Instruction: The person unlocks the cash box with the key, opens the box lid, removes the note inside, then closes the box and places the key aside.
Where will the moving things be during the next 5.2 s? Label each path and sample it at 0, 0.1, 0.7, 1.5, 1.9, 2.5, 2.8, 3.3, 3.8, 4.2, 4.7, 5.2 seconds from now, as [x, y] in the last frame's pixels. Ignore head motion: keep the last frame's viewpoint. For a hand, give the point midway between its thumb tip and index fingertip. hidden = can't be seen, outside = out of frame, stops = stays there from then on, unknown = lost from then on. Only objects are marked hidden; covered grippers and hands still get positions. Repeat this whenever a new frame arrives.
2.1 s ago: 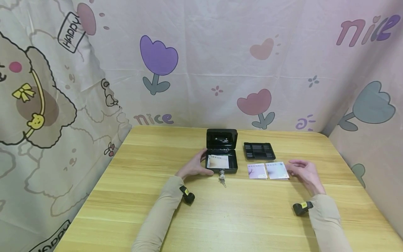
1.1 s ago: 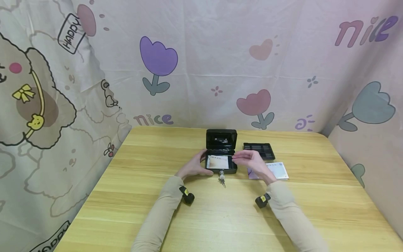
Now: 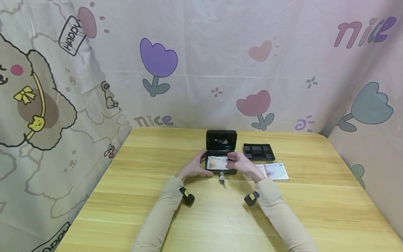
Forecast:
folded orange-beige banknote: [218, 163] [218, 163] [218, 163] [216, 162] [215, 162] [215, 161] [215, 160] [215, 159] [215, 158] [217, 156] [221, 154] [236, 152]
right hand: [223, 161] [223, 161] [223, 160] [222, 159] [221, 159] [217, 157] [215, 157] [216, 157] [217, 157] [220, 158] [225, 156] [239, 155]

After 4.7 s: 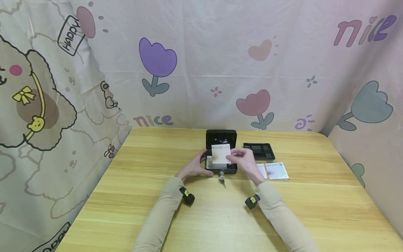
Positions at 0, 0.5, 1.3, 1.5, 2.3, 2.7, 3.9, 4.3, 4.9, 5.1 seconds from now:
folded orange-beige banknote: [221, 154] [236, 151] [273, 153] [282, 154] [297, 164] [298, 166] [297, 170] stops
right hand: [225, 156] [239, 154] [279, 156] [287, 156] [304, 165] [304, 167] [303, 171] [303, 171] [302, 168] [298, 165]

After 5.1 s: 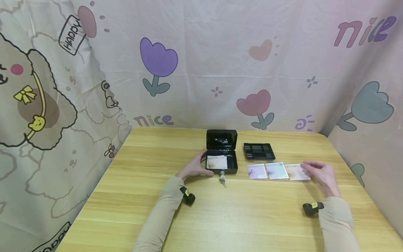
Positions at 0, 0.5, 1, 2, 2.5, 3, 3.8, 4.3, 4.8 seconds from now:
right hand: [299, 165] [281, 158] [260, 156] [234, 156] [225, 159] [222, 160] [221, 160] stops

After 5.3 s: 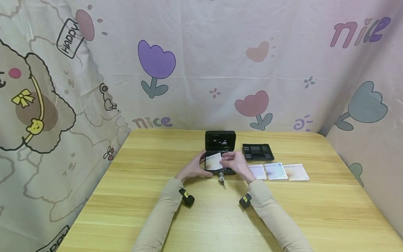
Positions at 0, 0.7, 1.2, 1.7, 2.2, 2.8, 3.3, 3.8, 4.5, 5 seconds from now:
folded orange-beige banknote: [214, 162] [218, 158] [228, 156] [244, 155] [268, 151] [297, 155] [310, 161] [317, 164] [316, 169] [315, 170]
right hand: [217, 160] [223, 158] [233, 157] [249, 156] [275, 152] [305, 155] [318, 159] [325, 163] [324, 168] [324, 168]

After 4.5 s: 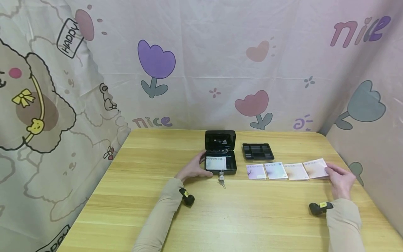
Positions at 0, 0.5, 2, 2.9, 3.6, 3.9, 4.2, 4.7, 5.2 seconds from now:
right hand: [324, 168] [324, 168] [254, 154] [224, 158] [222, 160] [222, 161] [221, 161] stops

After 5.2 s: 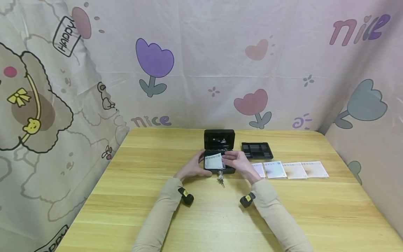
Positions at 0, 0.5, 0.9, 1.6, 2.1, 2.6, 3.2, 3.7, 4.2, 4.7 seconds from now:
folded pale green banknote: [213, 162] [213, 161] [213, 161] [213, 159] [216, 158] [219, 156] [229, 161] [241, 174] [256, 185] [262, 189]
right hand: [220, 157] [217, 157] [216, 157] [217, 157] [220, 158] [225, 157] [235, 163] [248, 177] [263, 187] [269, 193]

